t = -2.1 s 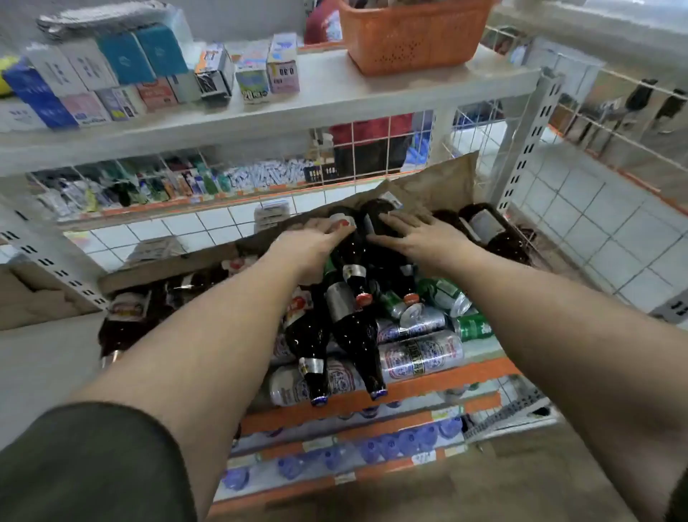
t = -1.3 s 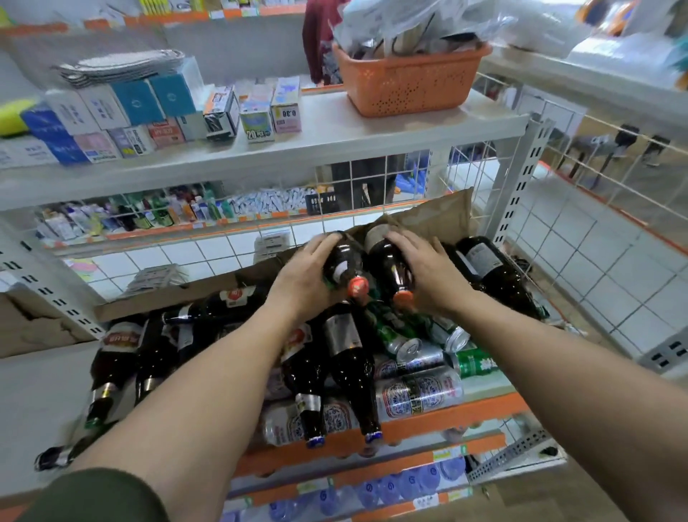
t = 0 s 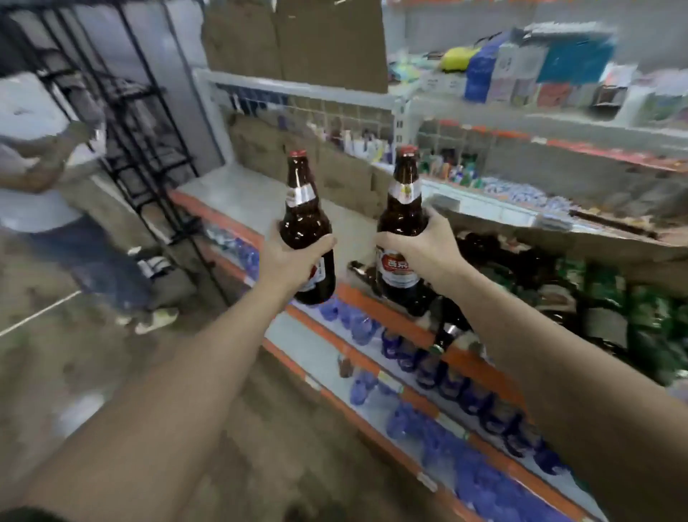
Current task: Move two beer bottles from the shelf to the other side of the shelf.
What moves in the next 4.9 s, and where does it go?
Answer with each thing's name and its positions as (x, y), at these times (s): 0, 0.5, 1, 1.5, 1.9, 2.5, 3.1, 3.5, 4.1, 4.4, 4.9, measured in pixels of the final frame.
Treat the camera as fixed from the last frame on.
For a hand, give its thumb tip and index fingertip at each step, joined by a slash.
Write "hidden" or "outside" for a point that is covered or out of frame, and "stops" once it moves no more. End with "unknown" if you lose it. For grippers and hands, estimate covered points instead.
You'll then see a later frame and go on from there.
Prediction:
brown beer bottle with orange cap: (307, 239) (109, 311) (105, 260) (121, 203) (136, 195) (193, 199) (209, 295) (339, 436) outside outside (591, 250)
brown beer bottle with orange cap: (401, 231) (204, 291) (182, 252) (172, 207) (187, 211) (202, 239) (163, 395) outside outside outside outside
left hand: (332, 242)/(312, 230) (132, 306)/(110, 299) (120, 250)/(109, 253) (133, 196)/(121, 199) (143, 195)/(141, 192) (191, 209)/(195, 196) (181, 304)/(215, 299) (314, 466)/(341, 441) outside outside (615, 285)/(606, 250)
right hand: (375, 244)/(393, 226) (182, 303)/(202, 285) (166, 260)/(179, 248) (162, 213)/(167, 209) (172, 212)/(191, 205) (196, 239)/(205, 237) (176, 371)/(170, 403) outside outside outside (675, 320)/outside

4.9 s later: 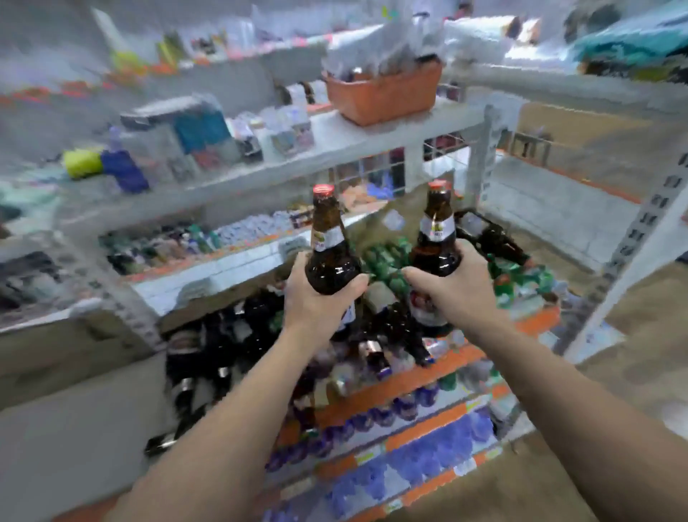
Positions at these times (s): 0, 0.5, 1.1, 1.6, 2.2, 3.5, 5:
brown beer bottle with orange cap: (332, 269) outside outside outside outside outside outside
brown beer bottle with orange cap: (434, 264) (56, 328) outside outside outside outside outside
left hand: (365, 282)/(340, 263) (26, 348)/(0, 339) outside outside outside outside outside
right hand: (405, 276)/(430, 262) (88, 337)/(113, 306) outside outside outside outside outside

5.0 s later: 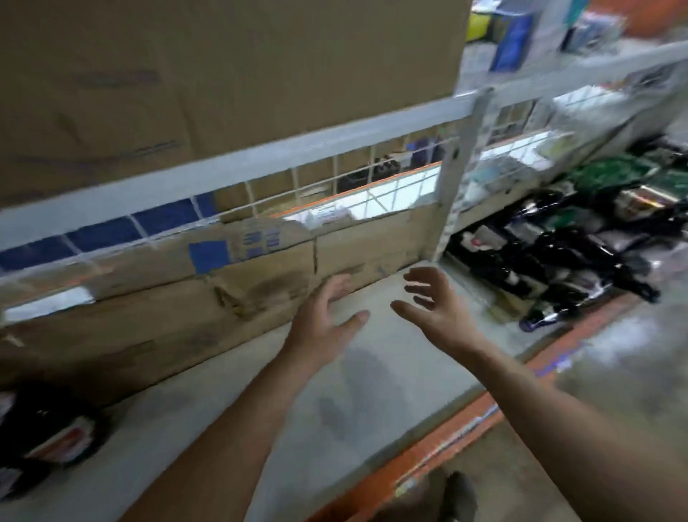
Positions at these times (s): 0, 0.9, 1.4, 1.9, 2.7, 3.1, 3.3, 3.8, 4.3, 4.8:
brown beer bottle with blue cap: hidden (657, 220) (657, 220) (657, 220) (657, 220) (670, 173) (659, 158) (550, 205) (313, 316) (171, 409)
brown beer bottle with blue cap: hidden (682, 211) (682, 211) (682, 211) (682, 211) outside outside (616, 183) (386, 281) (278, 340)
left hand: (368, 315)/(354, 283) (550, 268)/(537, 242) (605, 238)/(591, 213) (675, 223)/(672, 191) (645, 239)/(652, 202) (686, 188)/(661, 161) (682, 168)/(644, 159) (580, 213)/(537, 208) (346, 326)/(318, 309) (227, 404)/(171, 387)
right hand: (392, 306)/(408, 278) (607, 256)/(603, 238) (652, 232)/(656, 215) outside (679, 213)/(660, 203) outside/(686, 166) outside (598, 209)/(593, 192) (366, 315)/(368, 273) (261, 384)/(267, 325)

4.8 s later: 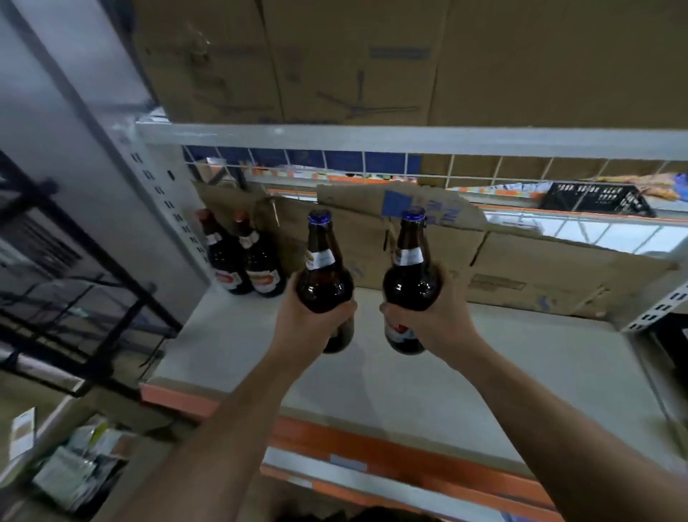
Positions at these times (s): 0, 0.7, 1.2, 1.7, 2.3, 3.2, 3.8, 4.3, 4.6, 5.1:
brown beer bottle with blue cap: (325, 287) (199, 318) (206, 321) (211, 280) (220, 284) hidden hidden hidden hidden hidden
brown beer bottle with blue cap: (410, 288) (244, 321) (248, 320) (242, 282) (251, 285) hidden hidden hidden hidden hidden
left hand: (354, 308)/(330, 275) (210, 343)/(205, 316) (207, 353)/(205, 326) (219, 310)/(211, 287) (224, 317)/(221, 290) outside/(681, 479) outside outside outside outside
right hand: (381, 312)/(408, 275) (226, 345)/(251, 312) (226, 349)/(259, 318) (228, 310)/(244, 286) (225, 310)/(261, 289) outside outside outside outside outside

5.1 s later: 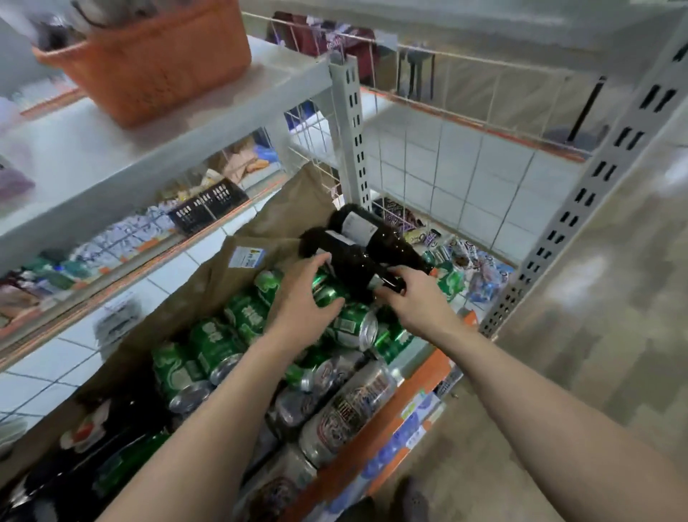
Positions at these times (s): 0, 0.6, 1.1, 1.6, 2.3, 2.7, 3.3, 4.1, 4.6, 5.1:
brown beer bottle with orange cap: (346, 262) (345, 236) (308, 234) (271, 246) (258, 243) (222, 236) outside hidden hidden hidden
brown beer bottle with orange cap, no neck label: (376, 239) (376, 239) (373, 249) (355, 223) (350, 240) (350, 202) (130, 348) outside outside outside
left hand: (344, 298)/(330, 255) (359, 263)/(340, 226) (337, 253)/(309, 226) (305, 260)/(268, 232) (289, 256)/(256, 235) (262, 251)/(217, 227) outside unknown
right hand: (376, 285)/(383, 273) (374, 232)/(380, 190) (396, 284)/(400, 272) (351, 202)/(359, 197) (330, 268)/(345, 232) (318, 220)/(333, 201) (54, 431)/(97, 368) outside unknown

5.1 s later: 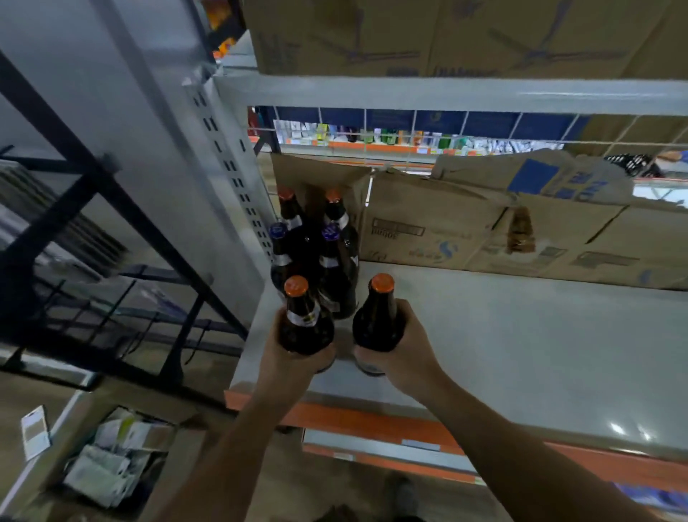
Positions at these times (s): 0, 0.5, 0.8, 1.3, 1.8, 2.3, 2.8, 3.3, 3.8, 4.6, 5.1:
brown beer bottle with orange cap: (305, 326) (286, 333) (287, 333) (291, 313) (258, 339) hidden hidden hidden hidden hidden hidden
brown beer bottle with orange cap, no neck label: (378, 325) (344, 335) (345, 335) (346, 317) (333, 322) (333, 322) hidden hidden hidden hidden hidden
left hand: (331, 351)/(311, 309) (306, 358)/(292, 314) (303, 356)/(292, 321) (307, 342)/(294, 310) (287, 373)/(269, 328) outside outside outside outside outside outside
right hand: (358, 360)/(376, 316) (308, 359)/(341, 317) (312, 357)/(343, 322) (312, 343)/(343, 309) (401, 372)/(432, 315) outside outside outside outside outside outside

